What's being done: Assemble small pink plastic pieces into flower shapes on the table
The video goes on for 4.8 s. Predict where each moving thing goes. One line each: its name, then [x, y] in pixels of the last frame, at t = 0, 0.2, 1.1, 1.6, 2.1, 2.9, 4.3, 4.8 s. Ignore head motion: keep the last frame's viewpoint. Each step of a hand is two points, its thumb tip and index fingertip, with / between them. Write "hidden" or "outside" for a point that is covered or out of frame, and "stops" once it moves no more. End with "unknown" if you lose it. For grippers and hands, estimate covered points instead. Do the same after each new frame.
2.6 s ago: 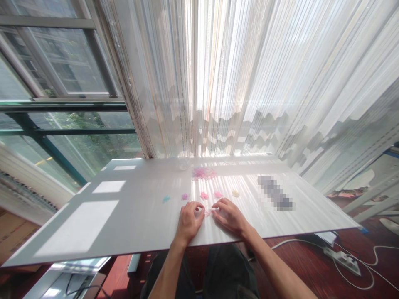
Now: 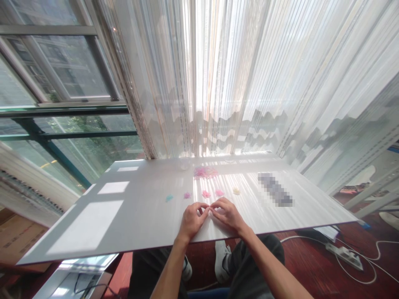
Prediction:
right hand: [212, 209]/[211, 210] [212, 208]/[211, 209] [212, 210]/[210, 211] [212, 208]/[211, 209] [213, 207]/[212, 208] [213, 206]/[213, 209] [239, 184]/[239, 186] [241, 188]/[239, 189]

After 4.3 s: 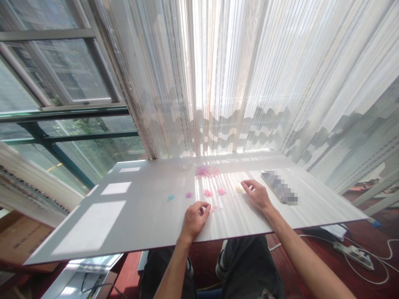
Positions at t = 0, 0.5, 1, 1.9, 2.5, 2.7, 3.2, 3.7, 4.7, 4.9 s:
right hand: [242, 182]/[242, 184] [244, 186]/[242, 188] [245, 186]/[240, 183] [245, 190]/[237, 185] [248, 189]/[244, 187] [248, 189]/[245, 189] [246, 188]/[245, 191] [249, 190]/[247, 192] [246, 190]/[246, 191] [240, 195]/[238, 197]

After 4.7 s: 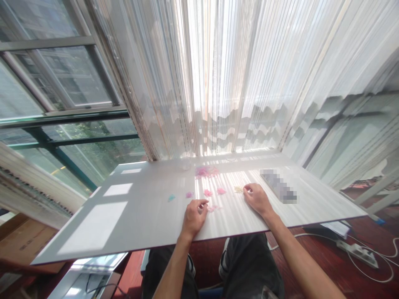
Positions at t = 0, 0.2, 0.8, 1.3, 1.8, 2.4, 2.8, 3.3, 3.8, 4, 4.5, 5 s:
right hand: [245, 189]/[244, 191] [238, 195]/[237, 196] [217, 206]/[217, 208] [216, 207]/[215, 207] [215, 208]/[212, 203] [216, 207]/[214, 208] [216, 207]/[214, 206] [215, 208]/[214, 209] stops

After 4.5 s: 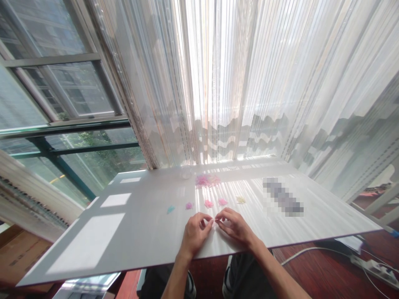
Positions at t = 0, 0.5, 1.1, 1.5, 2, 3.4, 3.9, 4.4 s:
right hand: [218, 221]/[216, 222] [218, 220]/[217, 222] [219, 219]/[217, 221] [218, 219]/[217, 221] [244, 196]/[243, 197] [245, 196]/[243, 198] [215, 220]/[212, 213] [215, 220]/[213, 217]

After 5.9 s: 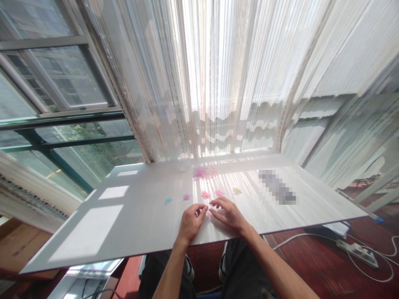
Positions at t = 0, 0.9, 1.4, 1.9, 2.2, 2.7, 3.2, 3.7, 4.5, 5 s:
right hand: [212, 211]/[209, 207] [211, 210]/[210, 211] [211, 211]/[210, 210] [212, 210]/[210, 211] [213, 209]/[211, 211] [213, 211]/[212, 210] [213, 210]/[211, 210] [214, 210]/[213, 211] [242, 187]/[242, 189] [241, 190]/[240, 190]

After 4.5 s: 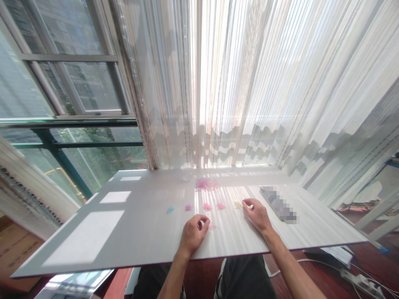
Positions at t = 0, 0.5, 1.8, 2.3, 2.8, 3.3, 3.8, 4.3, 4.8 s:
right hand: [243, 200]/[243, 202] [242, 202]/[241, 203] [218, 217]/[218, 219] [212, 221]/[213, 217] [215, 219]/[214, 221] [214, 217]/[213, 220] [213, 218]/[212, 221] [214, 220]/[212, 222] [218, 213]/[216, 215]

